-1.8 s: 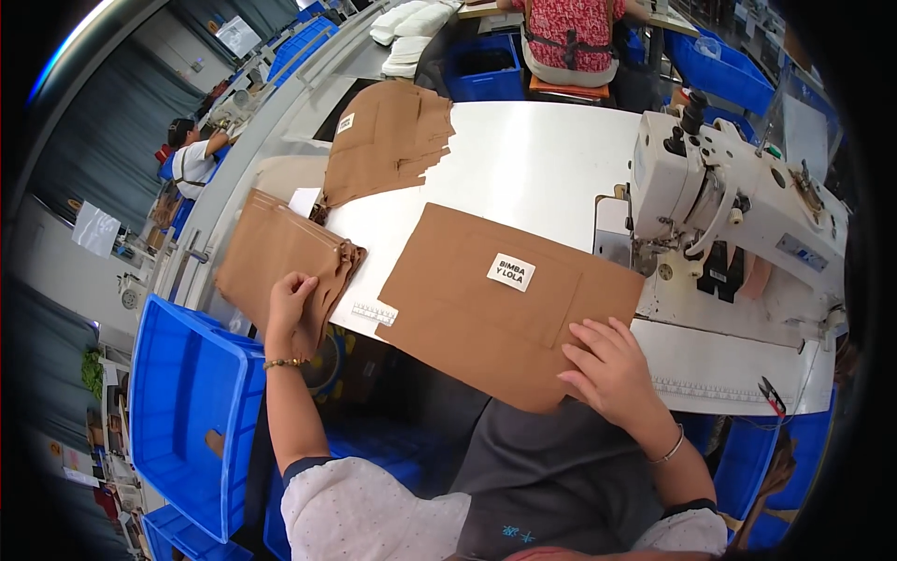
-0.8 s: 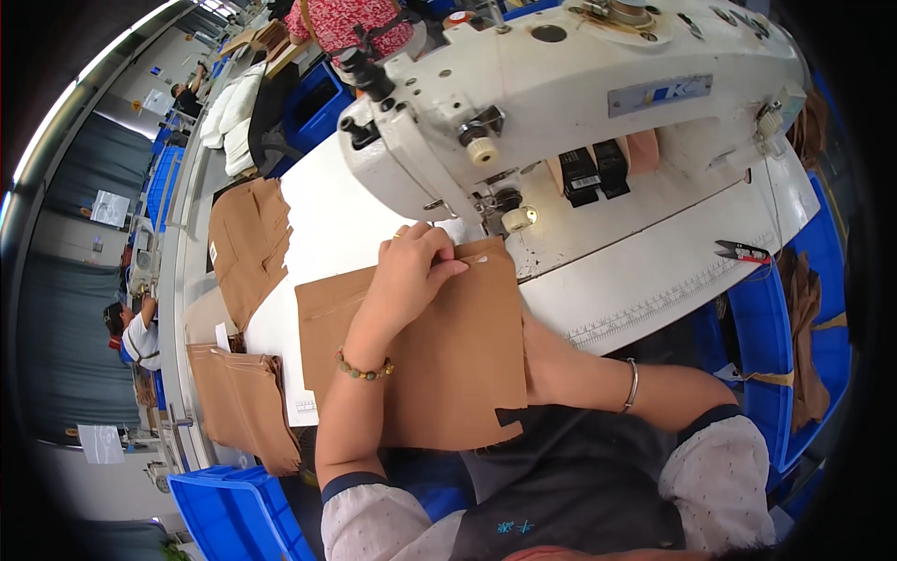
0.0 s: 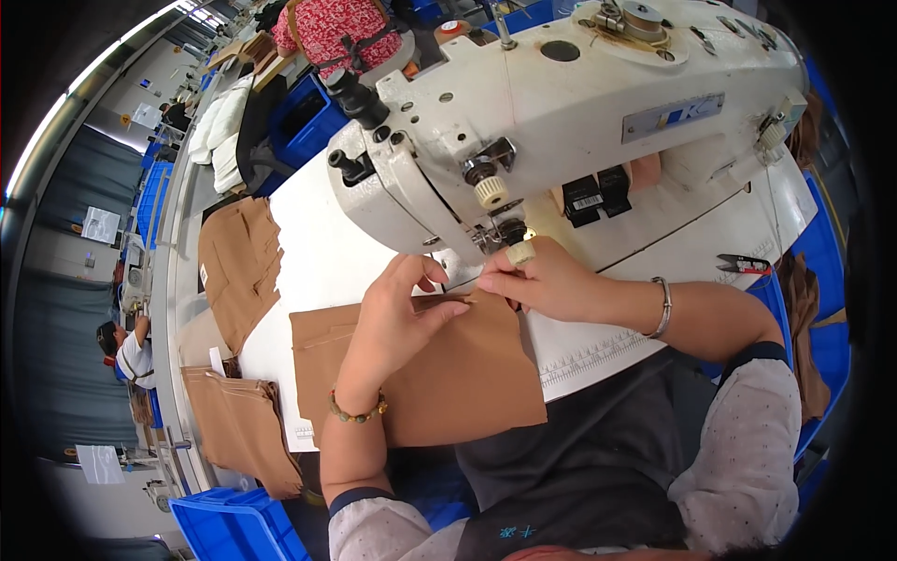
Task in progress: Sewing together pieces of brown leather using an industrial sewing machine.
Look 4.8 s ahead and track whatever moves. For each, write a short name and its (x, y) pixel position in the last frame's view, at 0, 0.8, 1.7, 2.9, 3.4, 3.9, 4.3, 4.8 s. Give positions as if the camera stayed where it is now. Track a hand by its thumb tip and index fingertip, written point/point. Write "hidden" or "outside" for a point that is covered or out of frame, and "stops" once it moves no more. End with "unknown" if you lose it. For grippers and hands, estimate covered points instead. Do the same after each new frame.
plain brown panel: (423, 372) (427, 372) (426, 381) (420, 398) (369, 459) (406, 385) (414, 374) (427, 367)
left hand: (462, 294)/(442, 286) (470, 294)/(463, 295) (471, 301)/(464, 302) (335, 344)/(331, 345) (234, 424)/(238, 417) (446, 275)/(444, 274) (472, 266)/(469, 275) (478, 270)/(470, 269)
right hand: (478, 281)/(496, 297) (491, 288)/(484, 298) (494, 306)/(488, 295) (511, 382)/(538, 353) (410, 459)/(419, 436) (468, 434)/(490, 416) (516, 301)/(520, 297) (516, 312)/(509, 300)

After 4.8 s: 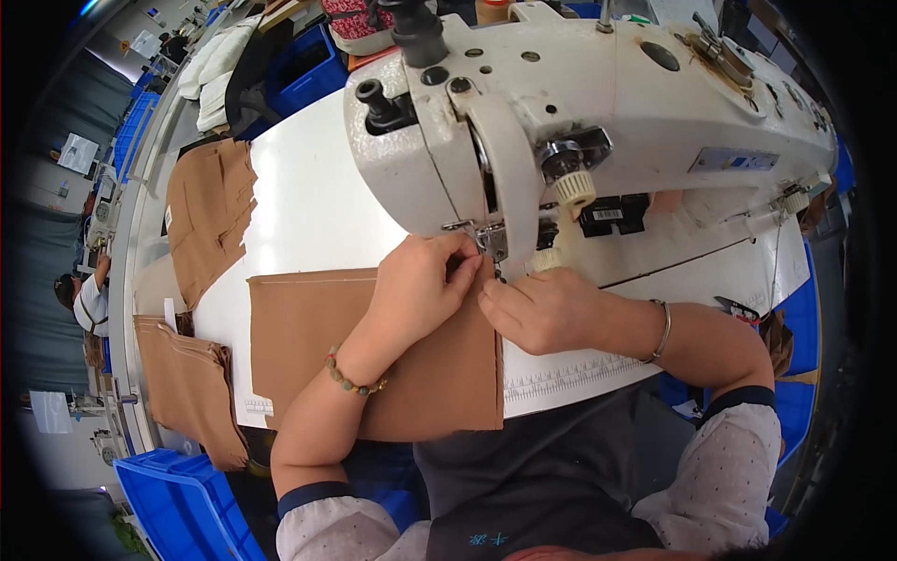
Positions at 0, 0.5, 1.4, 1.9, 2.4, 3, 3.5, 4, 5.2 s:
plain brown panel: (399, 358) (397, 357) (399, 352) (399, 353) (384, 348) (386, 355) (369, 346) (362, 332) (377, 325)
left hand: (471, 261)/(462, 258) (468, 257)/(456, 251) (476, 237)/(474, 210) (468, 235)/(466, 214) (431, 262)/(403, 257) (419, 280)/(392, 253) (464, 324)/(492, 290) (475, 326)/(481, 282) (469, 379)/(465, 366)
right hand: (504, 313)/(500, 300) (507, 310)/(500, 297) (514, 290)/(524, 290) (511, 288)/(521, 290) (510, 354)/(497, 338) (514, 356)/(505, 338) (506, 357)/(516, 346) (506, 322)/(514, 315) (519, 366)/(503, 360)

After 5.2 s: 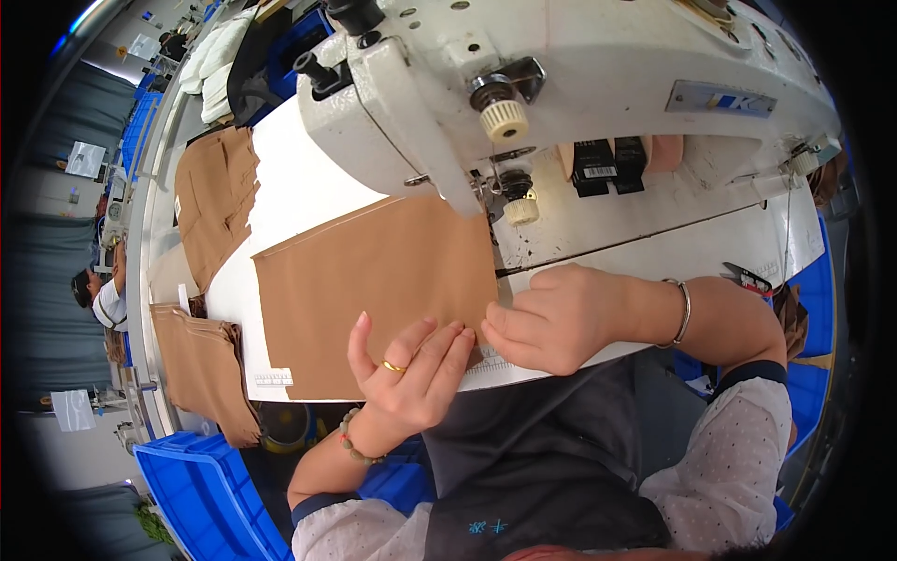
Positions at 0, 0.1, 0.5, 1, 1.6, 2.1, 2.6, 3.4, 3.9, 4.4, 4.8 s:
plain brown panel: (376, 295) (376, 292) (374, 287) (370, 291) (388, 293) (350, 298) stops
black barcode care label: hidden hidden hidden hidden hidden (586, 166) (510, 263) (503, 274) (484, 284) (472, 246) (475, 243)
black printed care label: hidden hidden hidden hidden hidden (638, 159) (638, 159) (631, 166) (497, 261) hidden hidden
left hand: (465, 346)/(460, 332) (463, 344)/(462, 324) (462, 336)/(473, 309) (480, 303)/(480, 255) (426, 288)/(396, 228) (483, 312)/(472, 265) (505, 252)/(519, 259) (505, 255)/(515, 256) (496, 263)/(491, 238) (448, 257)/(441, 235) (454, 256)/(445, 244)
right hand: (516, 332)/(497, 325) (519, 334)/(498, 326) (524, 338)/(533, 333) (527, 329)/(540, 322) (529, 324)/(536, 319) (613, 182)/(608, 168) (548, 314)/(550, 303) (636, 190)/(635, 186) (517, 301)/(541, 270) (523, 242)/(516, 230) (509, 248)/(526, 235)

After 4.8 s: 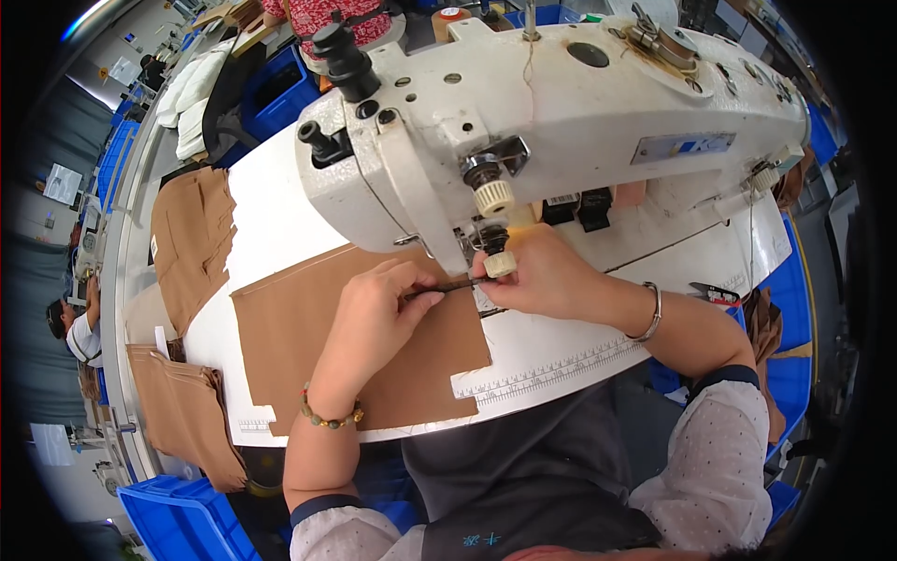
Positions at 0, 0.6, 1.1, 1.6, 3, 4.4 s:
plain brown panel: (336, 337) (336, 337) (336, 337) (356, 344) (376, 353) (327, 341)
black barcode care label: (451, 286) (448, 297) (417, 323) (483, 446) (443, 289) (418, 292)
left hand: (432, 300)/(422, 289) (445, 294)/(436, 279) (417, 316)/(408, 315) (512, 462)/(512, 456) (434, 279)/(425, 281) (355, 299)/(327, 283)
right hand: (484, 289)/(500, 277) (485, 294)/(491, 284) (495, 364)/(492, 352) (473, 349)/(473, 346) (501, 365)/(515, 355) (490, 306)/(469, 295)

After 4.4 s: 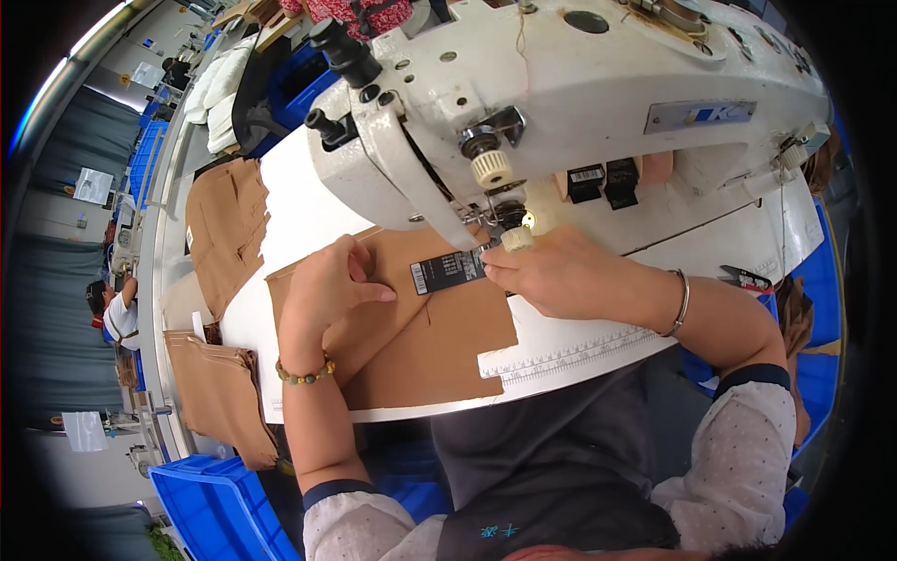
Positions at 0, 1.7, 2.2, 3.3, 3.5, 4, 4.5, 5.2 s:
brown panel with white logo patch: (435, 358) (339, 365) (339, 367) (328, 340) (325, 339) hidden hidden hidden
plain brown panel: (357, 320) (370, 285) (370, 287) (369, 270) (371, 267) (369, 293) (374, 296) (343, 264)
left hand: (387, 279)/(359, 264) (469, 304)/(483, 270) (472, 304)/(490, 277) (449, 297)/(466, 276) (457, 306)/(474, 291) (467, 308)/(481, 295) (459, 319)/(490, 298) (441, 253)/(458, 236)
right hand: (519, 286)/(498, 274) (523, 282)/(509, 279) (519, 272)/(496, 265) (516, 247)/(508, 244) (519, 263)/(514, 261) (523, 293)/(508, 292) (533, 296)/(517, 295) (521, 257)/(523, 252)

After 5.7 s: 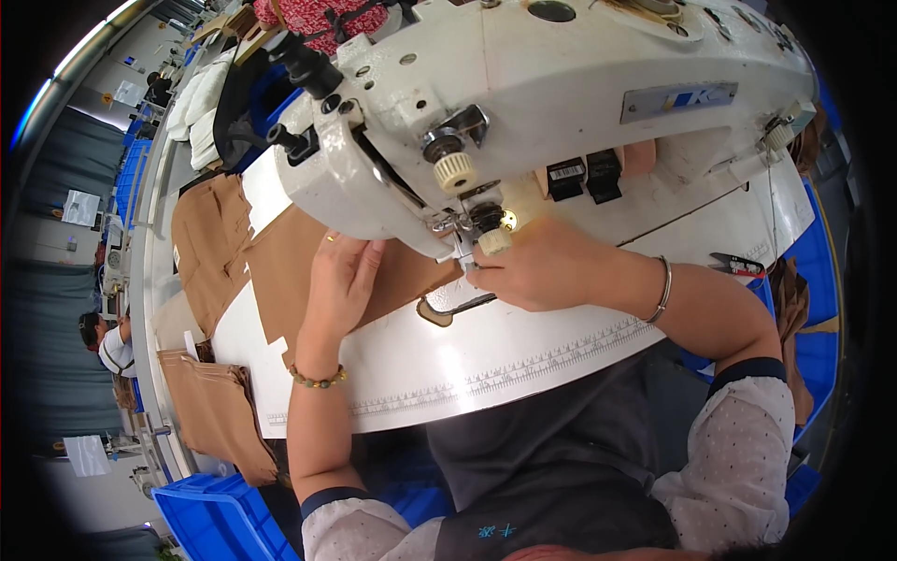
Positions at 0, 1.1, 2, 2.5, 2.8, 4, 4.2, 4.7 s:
plain brown panel: (315, 273) (416, 358) (418, 361) (419, 361) (408, 340) (434, 367) (430, 359) (427, 369)
left hand: (391, 254)/(394, 238) (461, 285)/(469, 265) (458, 282)/(461, 255) (460, 283)/(464, 256) (509, 423)/(506, 394) (502, 459)/(508, 453) (485, 458)/(482, 456) (367, 445)/(375, 443)
right hand: (500, 283)/(500, 277) (503, 328)/(491, 322) (491, 308)/(488, 300) (497, 313)/(493, 304) (548, 410)/(543, 404) (557, 441)/(560, 435) (541, 462)/(545, 462) (550, 462)/(557, 455)

